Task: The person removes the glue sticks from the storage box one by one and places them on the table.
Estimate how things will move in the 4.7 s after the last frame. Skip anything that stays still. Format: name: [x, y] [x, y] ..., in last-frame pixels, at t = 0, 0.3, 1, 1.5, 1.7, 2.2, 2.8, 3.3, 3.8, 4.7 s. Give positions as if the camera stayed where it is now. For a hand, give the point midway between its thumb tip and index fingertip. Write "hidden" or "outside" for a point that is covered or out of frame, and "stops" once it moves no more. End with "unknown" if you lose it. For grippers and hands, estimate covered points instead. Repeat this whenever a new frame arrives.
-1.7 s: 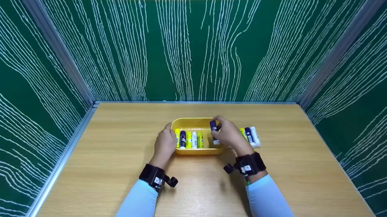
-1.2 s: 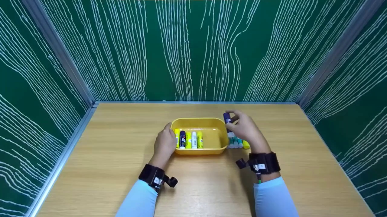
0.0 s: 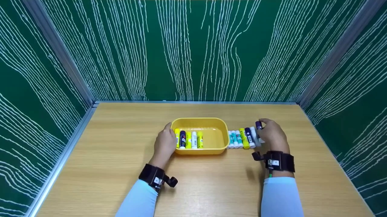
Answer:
right hand: [268, 125] [269, 129] [269, 133] [268, 136] [268, 134] [270, 130] [270, 131] [269, 131] [270, 129] [240, 123]

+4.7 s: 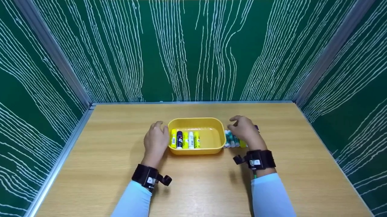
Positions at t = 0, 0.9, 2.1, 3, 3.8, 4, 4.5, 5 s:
yellow glue stick: [197, 139] [197, 139] hidden hidden [204, 135] [202, 133] [194, 129] [186, 126]
left hand: [172, 122] [199, 124] [209, 134] [213, 137] [212, 128] [210, 125] [203, 120] [195, 118]

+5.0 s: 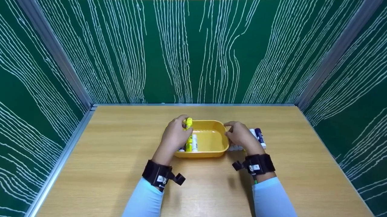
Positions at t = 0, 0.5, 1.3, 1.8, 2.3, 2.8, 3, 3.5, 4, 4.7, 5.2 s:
yellow glue stick: [189, 129] [175, 127] [162, 134] [167, 143] [167, 144] stops
left hand: [198, 120] [184, 117] [171, 125] [176, 133] [177, 134] [175, 133] [174, 131] [179, 121] [198, 130] [203, 137] [205, 138]

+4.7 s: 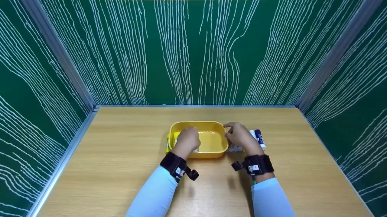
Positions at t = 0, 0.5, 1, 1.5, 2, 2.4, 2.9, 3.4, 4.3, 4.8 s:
white glue stick: [197, 149] hidden hidden hidden [197, 136] [186, 132] [173, 129] [162, 133] [162, 143] [163, 144]
left hand: [203, 138] [205, 139] [207, 140] [209, 141] [206, 128] [194, 123] [181, 120] [170, 124] [171, 135] [171, 135]

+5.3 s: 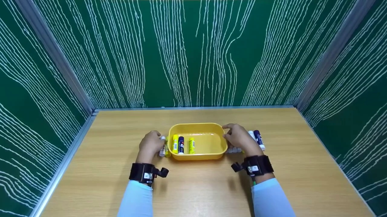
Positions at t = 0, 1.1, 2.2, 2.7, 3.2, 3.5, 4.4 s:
yellow glue stick: [192, 145] [192, 145] [192, 145] [195, 152] [194, 151] [192, 143] [174, 130]
left hand: [169, 135] [194, 128] [200, 141] [201, 142] [200, 142] [200, 136] [184, 122]

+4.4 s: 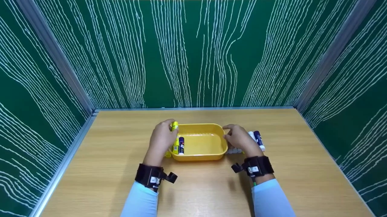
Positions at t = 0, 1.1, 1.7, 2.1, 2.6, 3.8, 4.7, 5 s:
yellow glue stick: [175, 131] [157, 138] [157, 145] [158, 146] [157, 146] hidden [157, 146] [157, 146]
left hand: [184, 123] [166, 128] [165, 136] [165, 137] [165, 138] [183, 128] [191, 139] [190, 141]

